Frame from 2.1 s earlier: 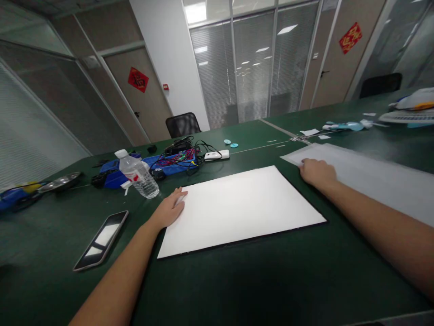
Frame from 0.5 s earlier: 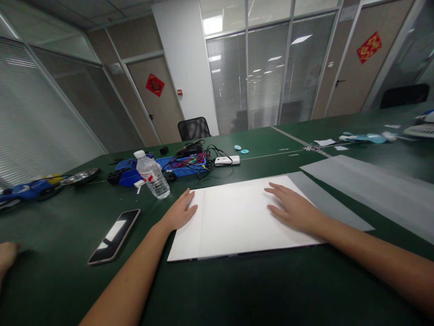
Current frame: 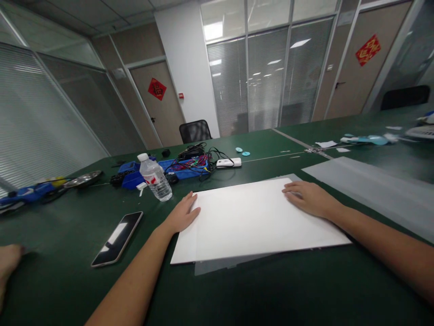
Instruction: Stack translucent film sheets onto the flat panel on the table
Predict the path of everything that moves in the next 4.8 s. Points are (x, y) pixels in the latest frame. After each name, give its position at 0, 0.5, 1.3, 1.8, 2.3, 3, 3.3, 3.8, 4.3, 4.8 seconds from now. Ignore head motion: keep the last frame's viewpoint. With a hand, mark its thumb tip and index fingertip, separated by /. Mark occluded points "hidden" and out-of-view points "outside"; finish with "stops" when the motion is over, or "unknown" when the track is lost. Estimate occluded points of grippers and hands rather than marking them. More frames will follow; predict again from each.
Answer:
translucent film sheet: (378, 191) (378, 191) (378, 191) (378, 191) (386, 189) (385, 190) (325, 197) (290, 211) (275, 226) (261, 218)
left hand: (200, 208)/(197, 196) (200, 208)/(196, 194) (199, 208)/(196, 193) (191, 210)/(195, 193) (197, 207)/(195, 194) stops
right hand: (287, 194)/(283, 193) (281, 197)/(279, 194) (292, 189)/(290, 186) (314, 180)/(317, 170) (319, 180)/(327, 180) (318, 171)/(318, 162) (275, 207)/(265, 194) (294, 189)/(296, 185) (277, 202)/(281, 200) (274, 207)/(269, 194)

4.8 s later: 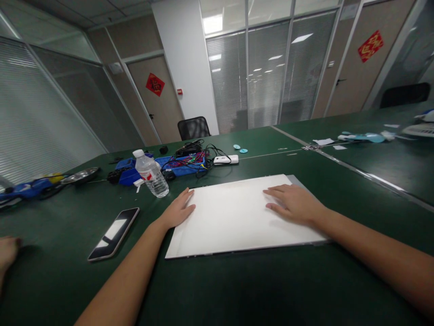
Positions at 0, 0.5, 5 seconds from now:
translucent film sheet: (252, 215) (243, 213) hidden
left hand: (194, 206)/(192, 192) (188, 206)/(193, 192) (178, 201)/(181, 193)
right hand: (267, 204)/(263, 192) (291, 182)/(297, 187) unknown

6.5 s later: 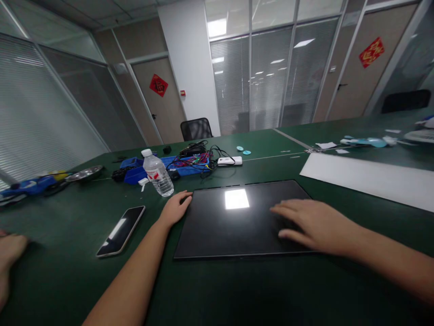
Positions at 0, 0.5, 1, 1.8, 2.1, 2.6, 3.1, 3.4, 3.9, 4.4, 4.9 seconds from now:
translucent film sheet: (373, 181) (373, 181) (363, 174) (315, 197) (280, 205) (274, 212) (250, 214) stops
left hand: (190, 197)/(192, 194) (196, 202)/(196, 195) (196, 202)/(199, 194) (191, 200)/(195, 195) (192, 202)/(196, 193) (200, 207)/(197, 193) (195, 206)/(196, 191) (190, 204)/(192, 190) (195, 203)/(194, 192) stops
right hand: (283, 230)/(273, 208) (327, 181)/(333, 179) (333, 179)/(338, 181) (282, 223)/(274, 216) (288, 202)/(282, 199) (280, 220)/(273, 213) (299, 194)/(293, 192) (300, 190)/(299, 189) (319, 179)/(316, 174) (331, 180)/(334, 181) (331, 180)/(336, 183)

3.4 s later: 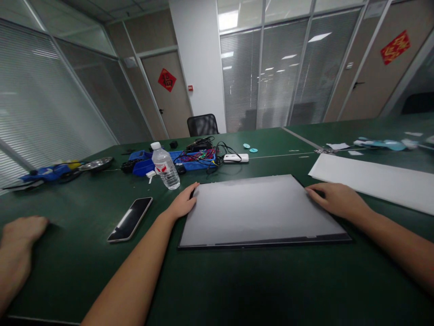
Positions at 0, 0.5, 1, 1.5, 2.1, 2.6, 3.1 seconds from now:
translucent film sheet: (378, 181) (378, 181) (378, 181) (389, 179) (347, 198) (307, 197) (283, 207)
right hand: (309, 191)/(307, 190) (330, 181)/(327, 175) (343, 182)/(345, 183) (343, 183)/(347, 185) (298, 209)/(294, 206) (319, 189)/(317, 191) (303, 207)/(292, 201)

